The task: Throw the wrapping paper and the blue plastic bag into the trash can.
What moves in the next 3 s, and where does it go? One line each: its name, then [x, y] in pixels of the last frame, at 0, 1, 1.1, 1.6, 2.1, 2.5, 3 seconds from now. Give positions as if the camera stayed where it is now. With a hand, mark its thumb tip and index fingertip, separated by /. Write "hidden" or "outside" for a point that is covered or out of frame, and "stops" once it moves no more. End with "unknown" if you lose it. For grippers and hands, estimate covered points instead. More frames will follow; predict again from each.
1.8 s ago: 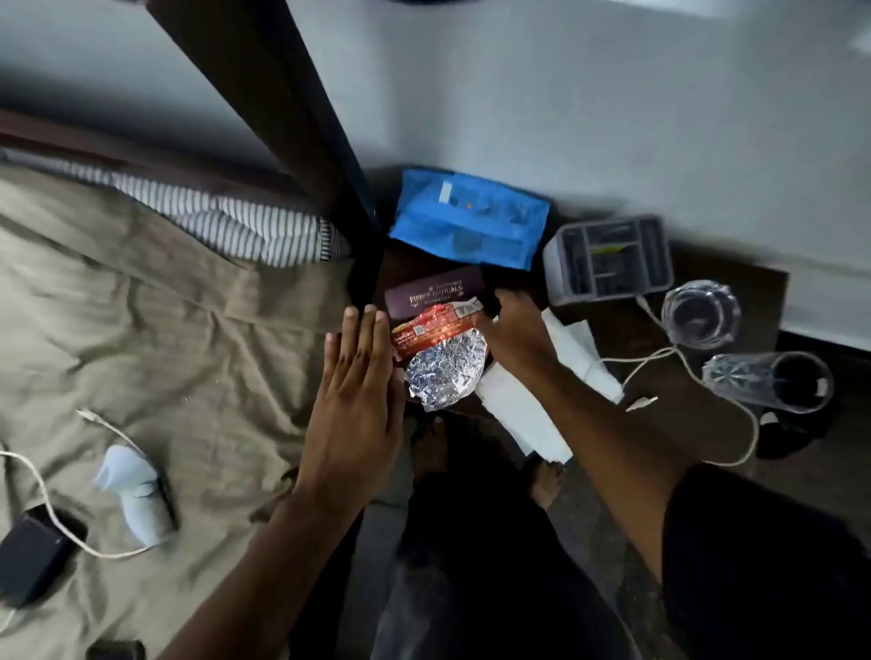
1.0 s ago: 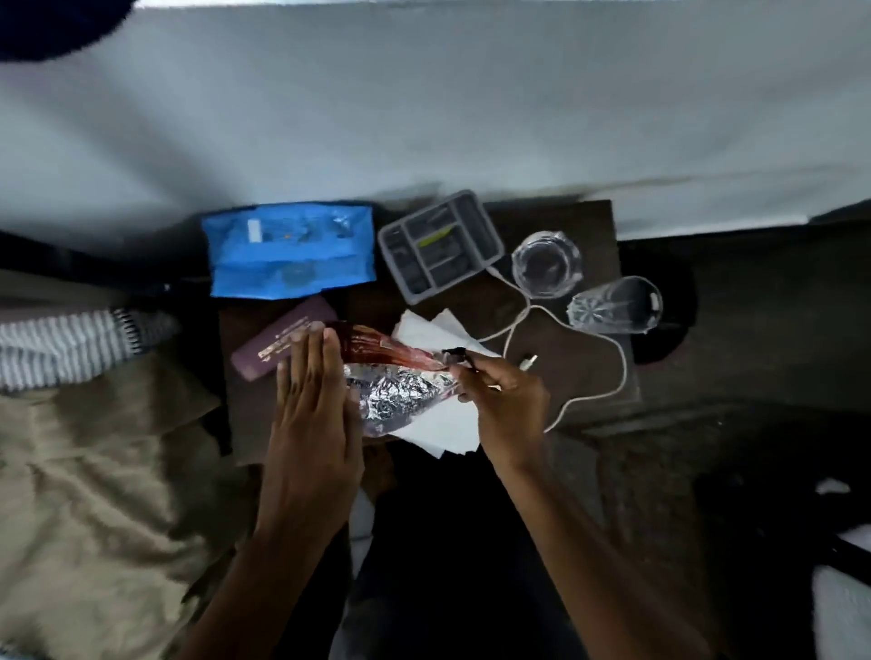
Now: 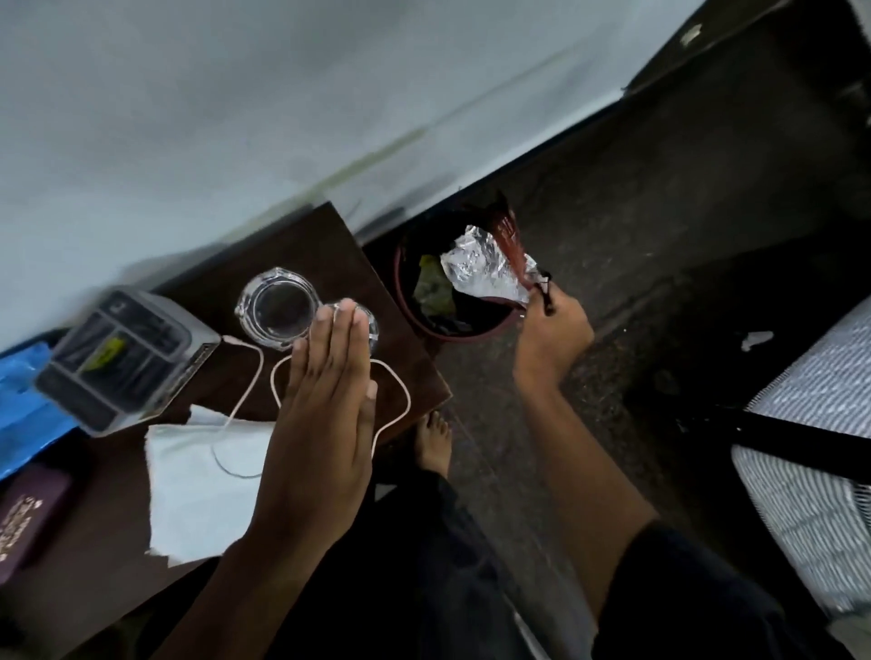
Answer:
red and silver foil wrappers: [493, 261] [448, 265] [452, 267] [455, 268] [447, 274] [428, 276] [453, 259]
left hand: [365, 383]/[361, 312] [289, 394]/[272, 329] [271, 405]/[251, 342] [357, 352]/[347, 289] [385, 323]/[371, 265] [367, 322]/[349, 261] [356, 313]/[336, 257]
right hand: [539, 292]/[541, 283] [488, 284]/[482, 277] [488, 304]/[484, 299] [495, 296]/[487, 279] [470, 296]/[473, 278] [443, 277]/[446, 266] [465, 261]/[472, 249]

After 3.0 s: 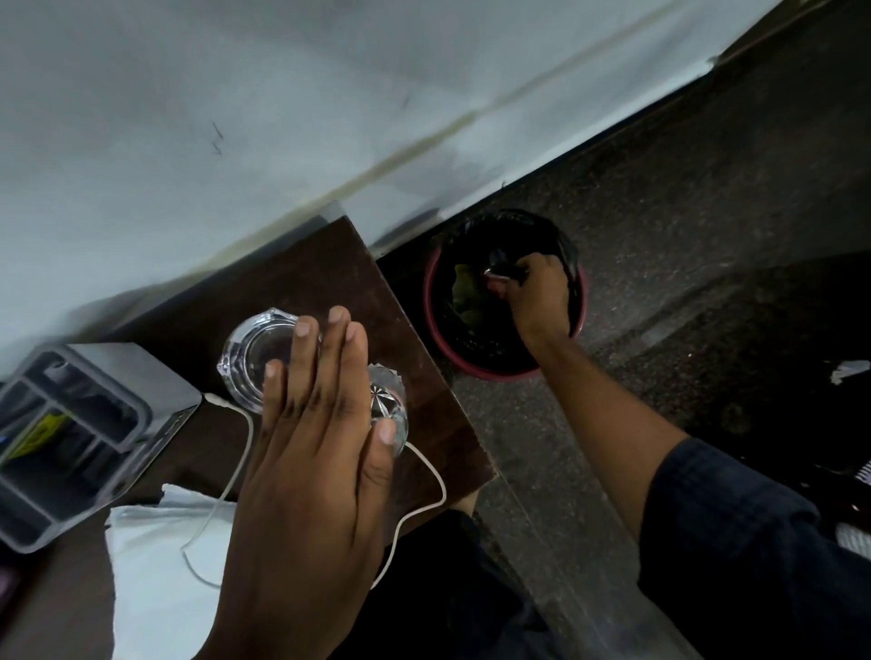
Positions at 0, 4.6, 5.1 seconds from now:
right hand: [514, 284]/[523, 268] [502, 306]/[498, 314] [513, 300]/[542, 288]

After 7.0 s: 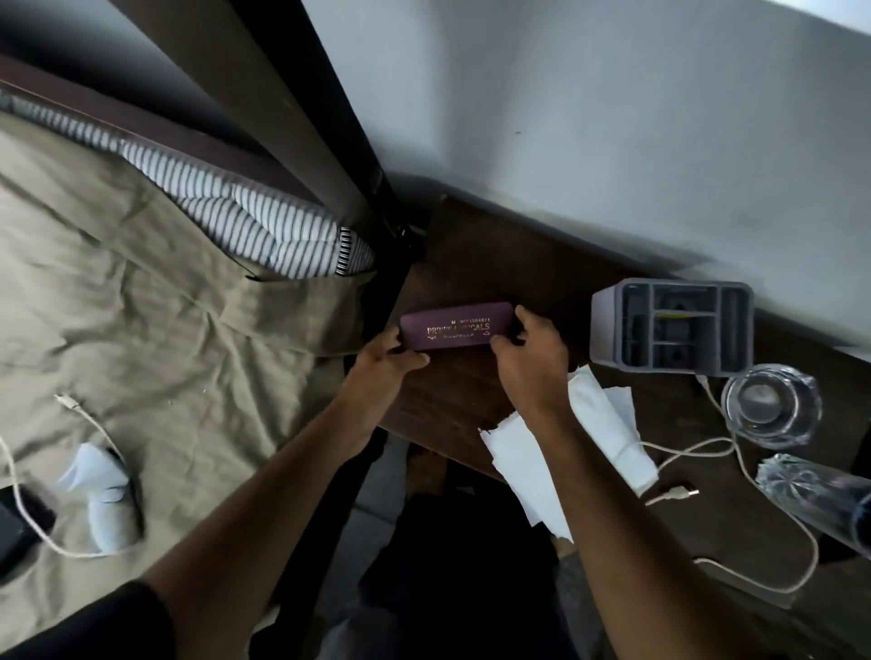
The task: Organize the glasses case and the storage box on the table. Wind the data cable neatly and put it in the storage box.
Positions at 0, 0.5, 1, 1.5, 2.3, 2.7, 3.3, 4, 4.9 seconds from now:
purple glasses case: [457, 327] [498, 273] [512, 271] stops
gray compartment storage box: [674, 327] [674, 327] [674, 327] [674, 327] [694, 316] [703, 315] stops
white data cable: [721, 446] [721, 446] [721, 446] [721, 446] [721, 446] [721, 446] [721, 446] [727, 451] [787, 493]
left hand: [431, 363]/[398, 333] [453, 298]/[443, 251] [477, 304]/[456, 249] [554, 340]/[562, 301] [684, 319]/[631, 289] [660, 324]/[615, 285] [615, 419]/[597, 365] [599, 444]/[616, 418] [716, 393]/[733, 414]
right hand: [496, 333]/[516, 306] [520, 312]/[554, 284] [527, 299]/[567, 279] [711, 351]/[717, 312] [734, 374]/[739, 352] [744, 369]/[752, 358] [718, 444]/[726, 430] [720, 427]/[698, 439] [698, 486]/[672, 465]

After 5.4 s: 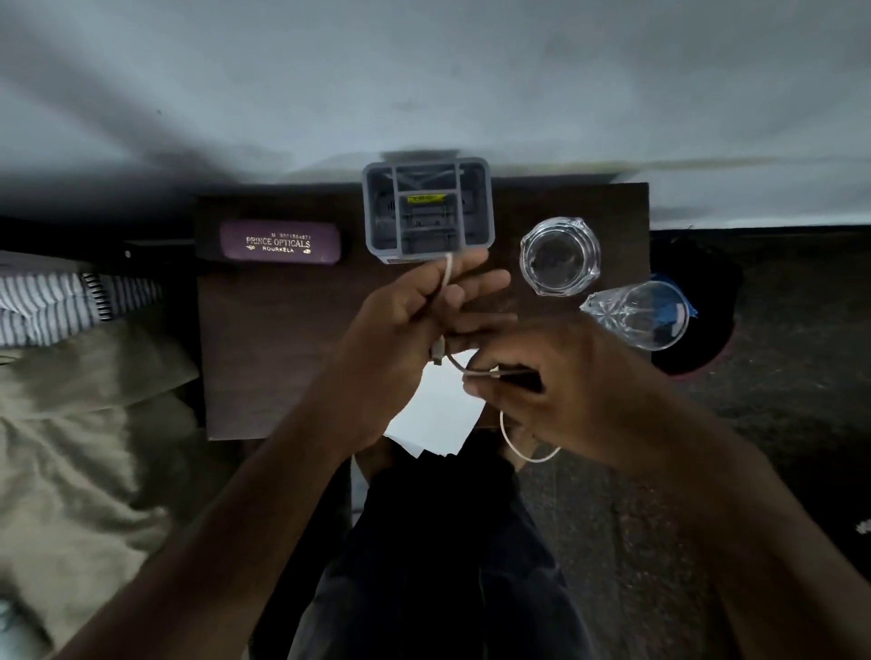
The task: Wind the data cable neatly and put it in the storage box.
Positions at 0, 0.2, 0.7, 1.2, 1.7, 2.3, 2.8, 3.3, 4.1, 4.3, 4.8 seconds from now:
white data cable: [476, 372] [510, 328] [479, 293] [491, 282] [428, 277] [464, 260] [374, 224] [414, 254] [372, 248] [395, 268] [439, 308]
left hand: [455, 294]/[479, 262] [479, 320]/[491, 346] [435, 232]/[472, 221] [445, 265]/[479, 307] [396, 211]/[435, 203] [426, 204]/[439, 283] [418, 245]/[440, 243] [358, 199]/[383, 280] [407, 242]/[420, 298] [451, 293]/[426, 355] [436, 245]/[424, 272]
right hand: [464, 378]/[475, 387] [483, 351]/[494, 334] [472, 321]/[477, 353] [478, 293]/[492, 296] [444, 317]/[459, 357] [471, 242]/[460, 210] [419, 352]/[408, 349] [441, 202]/[426, 210] [413, 310]/[432, 259] [413, 343]/[388, 241] [448, 273]/[436, 238]

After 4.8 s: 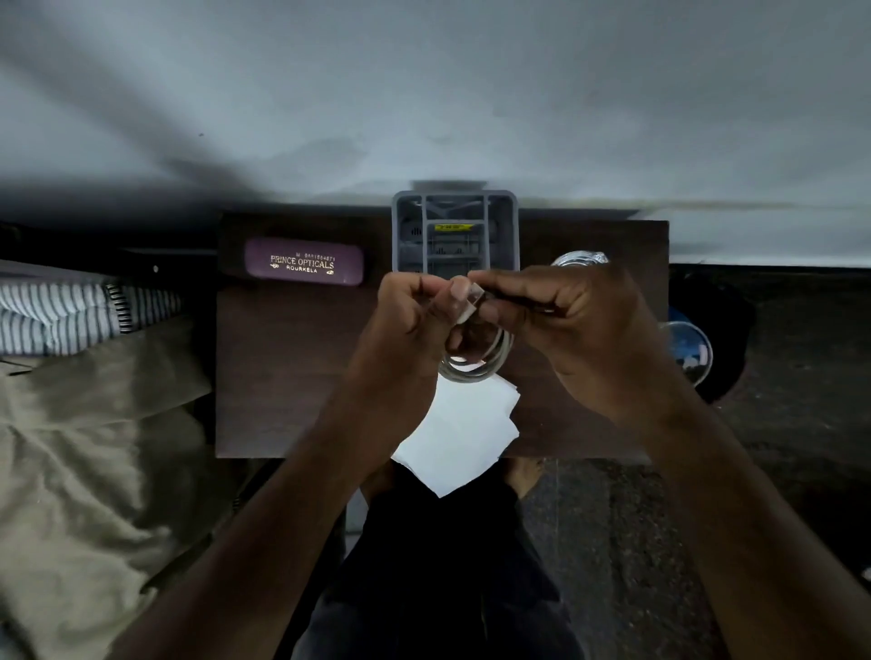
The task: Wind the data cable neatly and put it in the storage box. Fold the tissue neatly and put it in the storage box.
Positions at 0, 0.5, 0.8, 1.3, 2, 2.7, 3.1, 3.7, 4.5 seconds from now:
white data cable: [476, 347] [472, 374] [496, 278] [523, 230] [512, 222] [484, 218] [499, 225] [495, 237] [495, 237]
stack of white tissues: [456, 429] [456, 429] [456, 429] [456, 429] [456, 429] [456, 429] [456, 429] [456, 429] [430, 406]
left hand: [472, 281]/[453, 304] [484, 283]/[478, 271] [451, 259]/[460, 239] [484, 233]/[507, 220] [454, 204]/[482, 214] [446, 178]/[488, 215] [481, 158]/[513, 197] [357, 320]/[391, 323] [430, 478]/[424, 455]
right hand: [483, 310]/[471, 274] [467, 349]/[467, 337] [516, 269]/[515, 251] [537, 216]/[531, 210] [532, 218]/[525, 222] [495, 237]/[484, 235] [508, 236]/[513, 227] [500, 356]/[490, 340] [479, 413]/[495, 389]

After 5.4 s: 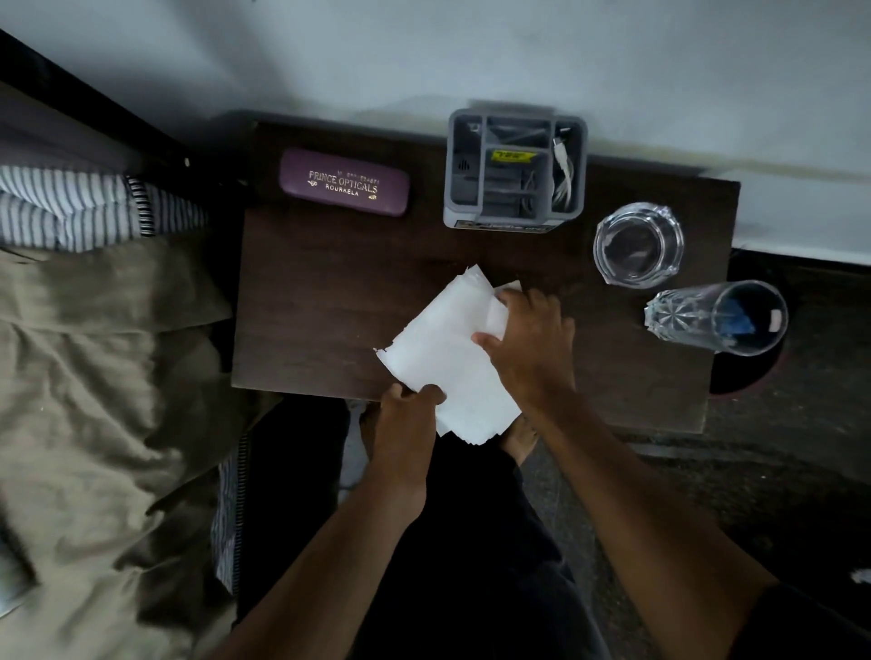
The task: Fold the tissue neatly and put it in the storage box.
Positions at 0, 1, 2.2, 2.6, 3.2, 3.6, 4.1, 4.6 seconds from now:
stack of white tissues: [452, 354] [475, 363] [516, 345] [528, 353] [529, 350] [513, 440] [554, 390] [559, 388]
left hand: [450, 387]/[438, 386] [451, 383]/[457, 369] [485, 344]/[429, 309] [517, 372]/[508, 325] [501, 364]/[500, 317] [510, 426]/[476, 417] [534, 374]/[513, 353] [538, 370]/[518, 325]
right hand: [474, 335]/[501, 298] [494, 336]/[511, 311] [551, 344]/[545, 328] [572, 349]/[563, 322] [584, 363]/[579, 344] [540, 461]/[548, 424] [571, 405]/[576, 401] [577, 386]/[607, 398]

